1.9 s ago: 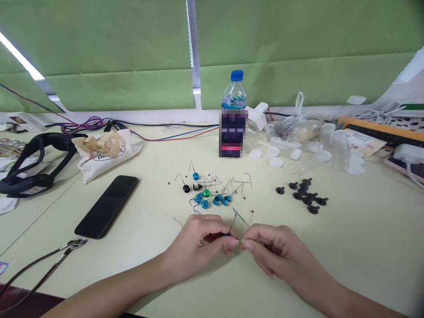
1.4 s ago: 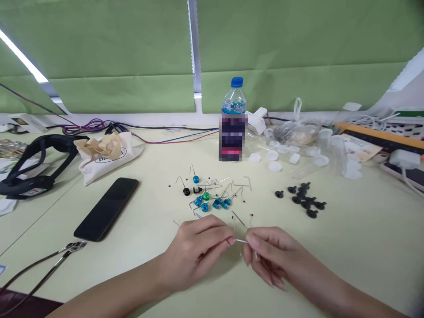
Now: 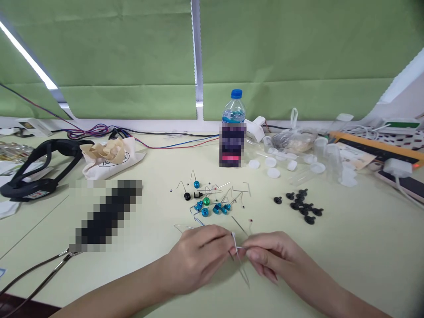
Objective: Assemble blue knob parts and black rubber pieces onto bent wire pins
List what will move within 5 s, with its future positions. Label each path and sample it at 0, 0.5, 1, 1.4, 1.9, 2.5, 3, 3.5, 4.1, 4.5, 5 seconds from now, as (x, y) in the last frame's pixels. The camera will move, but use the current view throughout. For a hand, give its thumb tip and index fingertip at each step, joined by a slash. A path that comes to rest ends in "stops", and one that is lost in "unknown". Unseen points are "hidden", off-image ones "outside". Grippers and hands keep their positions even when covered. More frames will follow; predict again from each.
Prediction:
small silver hex key: (242, 248) (244, 251) (244, 241) (236, 239) (242, 234) (247, 212) (245, 235) (247, 207) (251, 201) (249, 228) (241, 237)
blue metal knob: hidden hidden hidden (218, 235) (209, 232) hidden hidden (215, 225) (221, 225) (219, 227) hidden
bent wire pin: (238, 256) (243, 284) (232, 244) (226, 221) (226, 228) (236, 233) (240, 230) (245, 228) hidden hidden hidden
left hand: (227, 249)/(236, 251) (224, 252)/(235, 249) (227, 240)/(234, 249) (234, 237)/(236, 250) (225, 230)/(228, 236) (221, 233)/(223, 244) (221, 235)/(222, 244) (217, 228)/(221, 230) (221, 225)/(227, 232) (221, 226)/(225, 231) (225, 219)/(227, 221)
right hand: (246, 247)/(244, 270) (250, 233)/(249, 271) (258, 235)/(242, 252) (248, 249)/(240, 250) (246, 233)/(246, 253) (254, 218)/(248, 230) (253, 228)/(243, 238) (258, 215)/(251, 219) (259, 207)/(249, 208) (265, 227)/(250, 224) (250, 234)/(247, 236)

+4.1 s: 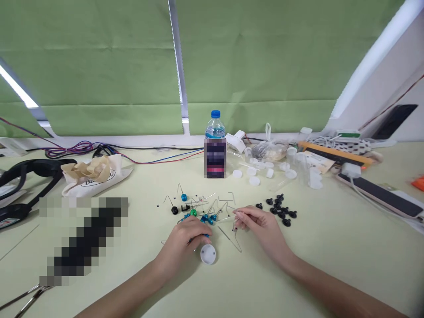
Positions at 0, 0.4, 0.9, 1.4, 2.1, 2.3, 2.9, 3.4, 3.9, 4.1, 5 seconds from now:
small silver hex key: (233, 208) (231, 235) (225, 244) (229, 218) (226, 236) (229, 229) (225, 234) (226, 234) (227, 247) (229, 241) (233, 247)
blue metal knob: (213, 218) (213, 218) (213, 218) (212, 222) (211, 229) (216, 231) (214, 234) (214, 235) (216, 259) hidden hidden
bent wire pin: hidden (226, 218) (226, 218) (224, 217) (221, 216) (219, 214) (215, 218) (216, 218) (214, 236) (206, 230) (226, 239)
left hand: (206, 234)/(212, 241) (206, 236)/(210, 240) (209, 228)/(212, 230) (208, 217)/(210, 229) (220, 238)/(216, 231) (220, 236)/(218, 231) (224, 244)/(215, 237) (223, 246)/(213, 241) (226, 251)/(222, 260) (222, 244)/(221, 257) (215, 248)/(225, 250)
right hand: (240, 214)/(232, 215) (245, 232)/(232, 230) (233, 241)/(232, 244) (239, 222)/(232, 221) (241, 240)/(232, 237) (241, 235)/(234, 236) (237, 240)/(232, 250) (232, 235)/(231, 254) (241, 246)/(234, 260) (244, 242)/(230, 228) (235, 229)/(239, 270)

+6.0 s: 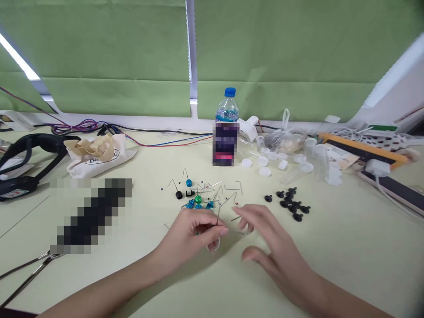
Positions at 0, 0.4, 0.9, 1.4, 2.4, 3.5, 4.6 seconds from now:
small silver hex key: (237, 232) (238, 236) (239, 241) (235, 235) (244, 208) (240, 209) (232, 219)
bent wire pin: (219, 213) (227, 227) (237, 271) (229, 243) (222, 217) hidden hidden
blue knob on bent wire pin: (210, 205) (210, 205) (210, 205) (210, 205) (210, 205) (225, 208) (225, 221)
left hand: (225, 229)/(223, 242) (230, 240)/(230, 252) (224, 245)/(231, 246) (226, 237)/(228, 244) (215, 224)/(210, 241) (225, 212)/(221, 208) (222, 215)/(225, 211)
right hand: (249, 235)/(232, 227) (248, 248)/(234, 248) (240, 231)/(247, 261) (247, 228)/(240, 247) (252, 216)/(248, 225) (247, 214)/(248, 227) (242, 221)/(237, 225)

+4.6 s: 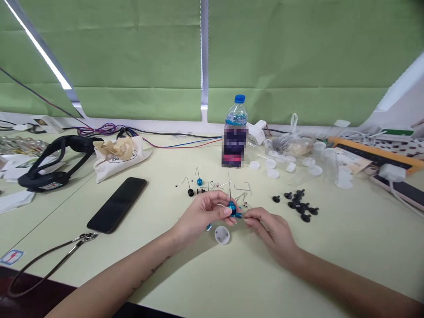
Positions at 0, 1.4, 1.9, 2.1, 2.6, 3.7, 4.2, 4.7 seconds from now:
small silver hex key: (242, 216) (241, 225) (244, 226) (254, 226) (249, 221) (246, 222) stops
blue metal knob: (231, 208) (231, 221) (217, 224) (211, 225) (210, 224) hidden (225, 216) (225, 215)
bent wire pin: (229, 186) (238, 208) (235, 217) (229, 218) (233, 209) (225, 205) (234, 204) (233, 196)
left hand: (233, 209)/(236, 206) (239, 231)/(238, 224) (244, 226)/(245, 241) (237, 220)/(240, 229) (236, 219)/(238, 230) (238, 218)/(238, 232) (237, 217)/(241, 227) (234, 216)/(238, 223)
right hand: (251, 218)/(246, 221) (248, 227)/(247, 243) (263, 251)/(245, 229) (260, 211)/(256, 241) (267, 213)/(245, 223) (255, 227)/(244, 213) (246, 223)/(244, 237) (251, 210)/(249, 238)

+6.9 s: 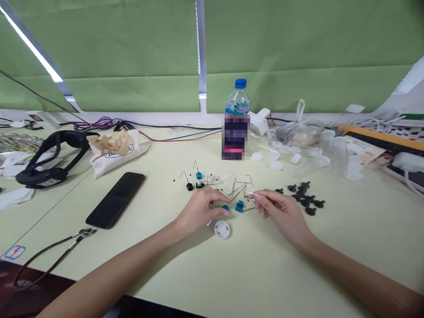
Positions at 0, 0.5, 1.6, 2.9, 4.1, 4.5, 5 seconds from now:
small silver hex key: (251, 194) (253, 194) (256, 206) (240, 224) (240, 224) (246, 215) (238, 229)
blue knob on bent wire pin: hidden (206, 222) (225, 209) (229, 222) (228, 232) (217, 216) (223, 222)
left hand: (230, 210)/(233, 205) (203, 220)/(207, 221) (225, 208)/(233, 204) (241, 238)/(228, 222) (220, 233)/(237, 231) (224, 220)/(231, 226) (233, 224)/(233, 235)
right hand: (257, 196)/(253, 203) (260, 198)/(254, 203) (262, 209)/(259, 214) (248, 228)/(249, 240) (247, 220)/(254, 243) (253, 217)/(238, 222) (252, 246)/(242, 236)

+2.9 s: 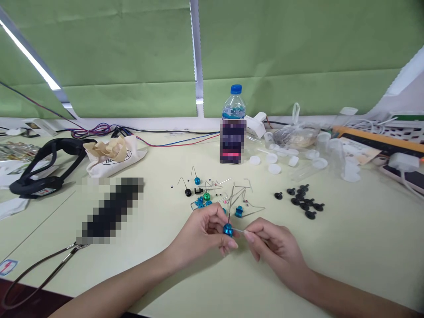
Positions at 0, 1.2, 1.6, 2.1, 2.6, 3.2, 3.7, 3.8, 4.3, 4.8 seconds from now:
small silver hex key: (239, 231) (240, 231) (246, 222) (238, 236) (235, 237) (238, 237) (241, 234) (237, 232) (241, 236) (235, 227)
blue knob on bent wire pin: (228, 230) (228, 239) (216, 223) (223, 229) (223, 240) (222, 228) (218, 224) (219, 225) (218, 227) (216, 222)
left hand: (241, 245)/(227, 229) (219, 241)/(236, 238) (223, 228)/(231, 234) (233, 232)/(232, 243) (234, 233)/(232, 242) (232, 232)/(231, 242) (227, 226)/(228, 236) (228, 228)/(229, 238) (227, 229)/(227, 239) (227, 225)/(226, 234)
right hand: (248, 235)/(249, 247) (247, 227)/(255, 251) (252, 223)/(238, 229) (252, 254)/(242, 243) (250, 245)/(239, 237) (248, 246)/(243, 252) (247, 222)/(243, 261) (241, 232)/(243, 262) (250, 219)/(243, 246) (254, 233)/(236, 229)

